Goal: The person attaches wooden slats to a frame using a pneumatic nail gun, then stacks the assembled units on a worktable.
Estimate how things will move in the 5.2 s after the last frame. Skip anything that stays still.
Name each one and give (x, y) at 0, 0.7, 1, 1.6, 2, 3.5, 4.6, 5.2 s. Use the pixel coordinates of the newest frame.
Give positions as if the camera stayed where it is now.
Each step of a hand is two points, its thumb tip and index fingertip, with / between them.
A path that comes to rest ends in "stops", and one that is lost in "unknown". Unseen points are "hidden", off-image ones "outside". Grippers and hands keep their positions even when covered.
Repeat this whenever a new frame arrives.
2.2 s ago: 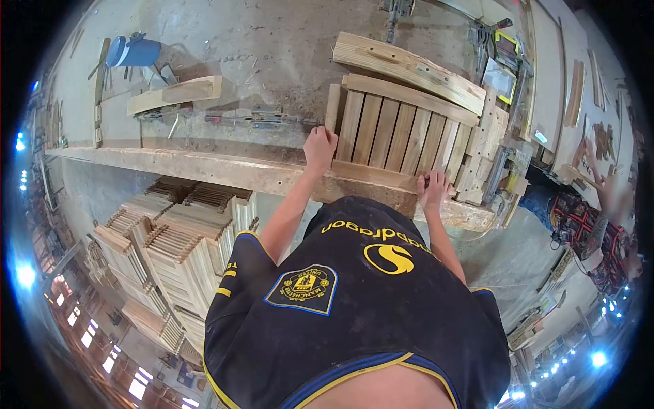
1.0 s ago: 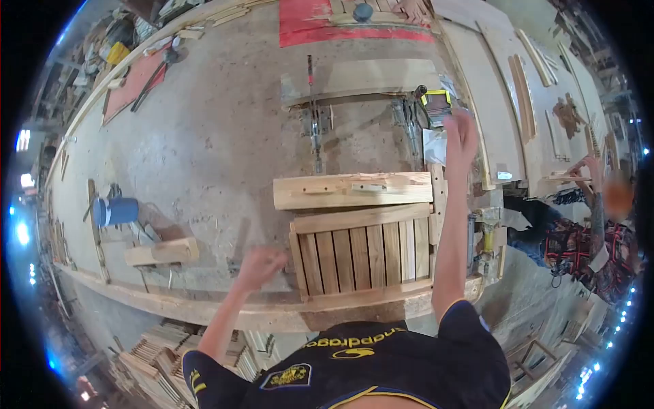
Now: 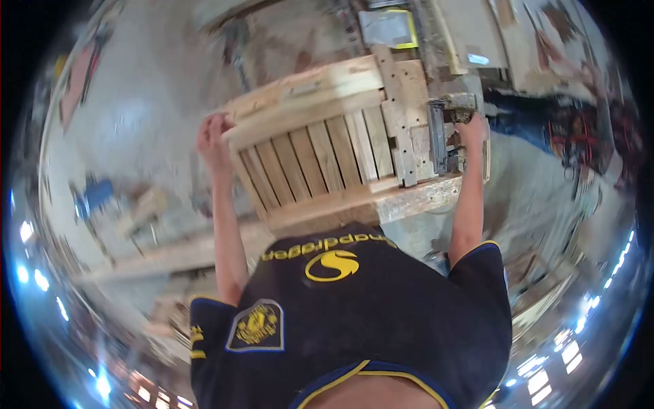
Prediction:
pneumatic nail gun: (453, 125) (394, 129) (388, 131) (395, 145) (352, 144) (268, 191) (312, 229) (365, 216)
left hand: (216, 117)/(222, 115) (205, 189)/(204, 189) (201, 191)/(202, 192) (200, 192)/(200, 193) (201, 192)/(200, 193) (202, 194)/(201, 195) (196, 195)/(199, 200) (197, 192)/(197, 193)
right hand: (457, 122)/(470, 114) (391, 126)/(395, 130) (382, 130)/(386, 132) (388, 134)/(391, 139) (350, 136)/(353, 143) (276, 203)/(282, 196) (326, 242)/(318, 223) (379, 229)/(374, 211)

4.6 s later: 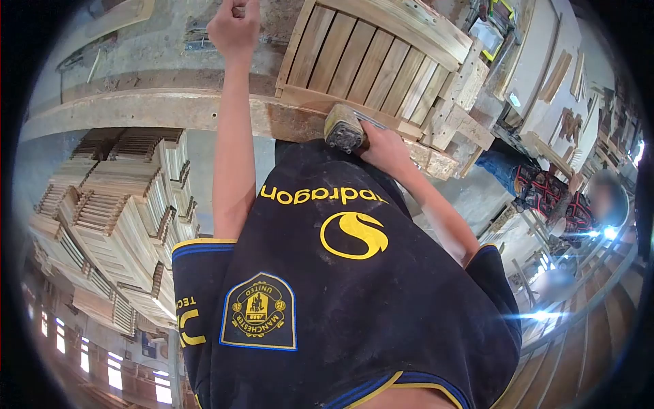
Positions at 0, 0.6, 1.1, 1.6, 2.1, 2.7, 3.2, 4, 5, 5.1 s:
slatted wooden panel: (363, 66) (363, 66) (363, 66) (363, 66) (363, 66) (363, 66) (363, 66) (374, 62) (230, 20) (171, 47)
pneumatic nail gun: (349, 128) (394, 144) (418, 154) (402, 153) (399, 152) (463, 141) stops
left hand: (248, 1)/(241, 11) (245, 2)/(238, 5) (238, 5)/(233, 9) (239, 4)/(232, 11) (241, 4)/(235, 9) outside unknown
right hand: (359, 149)/(362, 124) (405, 164)/(409, 145) (428, 171)/(434, 158) (417, 171)/(422, 155) (413, 170)/(418, 154) (474, 138)/(474, 139) (527, 20)/(517, 4) (436, 38)/(453, 30) (343, 9)/(344, 9) outside

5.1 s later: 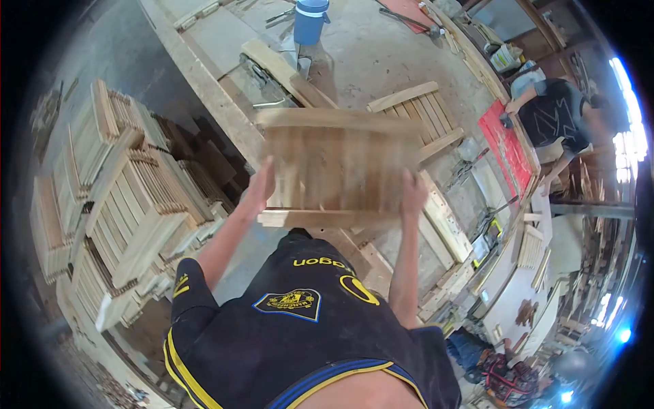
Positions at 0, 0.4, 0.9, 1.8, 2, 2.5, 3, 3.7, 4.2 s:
slatted wooden panel: (337, 169) (276, 123) (277, 128) (284, 123) stops
slatted wooden panel: (421, 118) (421, 118) (421, 118) (425, 118) (434, 120) (433, 240) (428, 263) (422, 250) (421, 245)
left hand: (278, 164)/(290, 167) (223, 141)/(235, 150) (229, 150)/(231, 169) (251, 124)/(248, 128) (356, 131)/(356, 139) (395, 180)/(383, 188) (383, 225)/(379, 217) (364, 183)/(356, 180) (310, 146)/(308, 122)
right hand: (406, 174)/(409, 177) (361, 147)/(368, 141) (390, 237)/(395, 236) (427, 144)/(428, 150) (439, 138)/(437, 141) (377, 279)/(377, 269) (398, 276)/(401, 274) stops

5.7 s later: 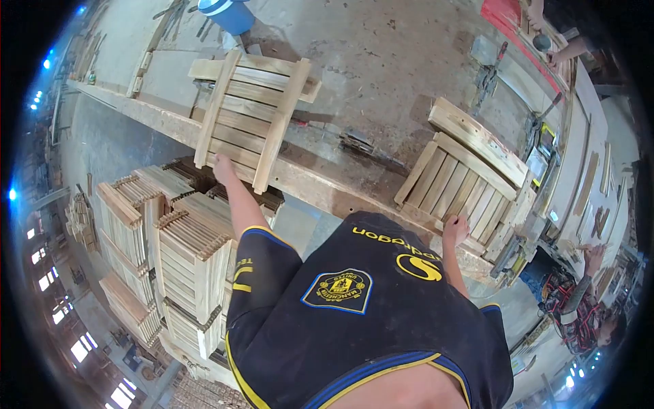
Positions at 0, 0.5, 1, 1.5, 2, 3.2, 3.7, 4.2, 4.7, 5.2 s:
pneumatic nail gun: (513, 261) (513, 261) (513, 261) (513, 261) (513, 261) (513, 261) (513, 261) (513, 261) (512, 255) (530, 230)
red-handled metal toggle clamp: (358, 142) (358, 142) (358, 142) (358, 142) (365, 147) (374, 145) (400, 161) stops
red-handled metal toggle clamp: (485, 80) (485, 80) (485, 80) (485, 80) (485, 80) (485, 80) (485, 80) (487, 85) (481, 94) (481, 94)
left hand: (216, 154)/(221, 169) (288, 121)/(294, 121) (280, 110)/(286, 111) (283, 107)/(289, 105) (382, 129)/(383, 137) (369, 144)/(368, 149) (485, 105)/(479, 98) (503, 80)/(500, 87) (383, 138)/(378, 135) (394, 145)/(391, 144)
right hand: (456, 217)/(457, 220) (457, 216)/(457, 219) (457, 216)/(457, 218) (456, 216)/(455, 219) (457, 218)/(462, 216) (416, 171)/(422, 180) (546, 143)/(544, 148) (541, 130)/(538, 135) (519, 256)/(524, 254) (525, 225)/(524, 228)

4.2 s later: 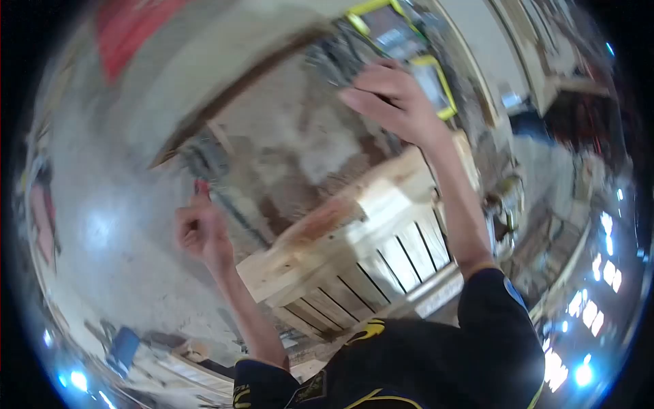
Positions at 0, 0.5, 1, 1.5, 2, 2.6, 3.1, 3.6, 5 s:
pneumatic nail gun: (501, 220) (497, 221) (486, 269) (468, 266) (431, 292) (357, 325) (313, 343) (360, 356) (439, 310)
thick wooden clamping beam: (327, 227) (321, 246) stops
red-handled metal toggle clamp: (206, 169) (222, 194) (222, 194) (222, 194) (222, 194) (222, 194) (222, 194) hidden hidden
dark-handled metal toggle clamp: (335, 61) (362, 86) (362, 86) (362, 86) (362, 86) (362, 86) (362, 86) hidden hidden
left hand: (176, 206)/(200, 190) (253, 360)/(250, 355) (264, 351)/(262, 344) (262, 354)/(262, 348) (261, 353)/(257, 347) (262, 357)/(258, 350) (263, 356)/(261, 349) (264, 365)/(261, 357) (261, 351)/(258, 343)
right hand: (347, 99)/(356, 106) (508, 206)/(514, 192) (478, 262)/(480, 255) (458, 261)/(460, 261) (423, 287)/(431, 287) (357, 322)/(366, 320) (318, 343)/(327, 339) (382, 357)/(365, 351) (450, 316)/(446, 306)

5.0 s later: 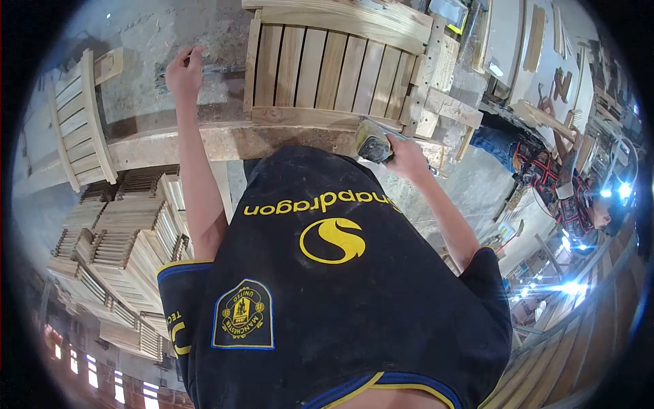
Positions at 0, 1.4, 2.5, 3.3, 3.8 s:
slatted wooden panel: (334, 72) (334, 72) (333, 63) (176, 57) (86, 125)
pneumatic nail gun: (377, 143) (457, 124) (457, 124) hidden hidden
right hand: (385, 157)/(387, 140) (447, 0)/outside (387, 69)/(398, 62) (238, 13)/(251, 21) (56, 92)/(64, 77)

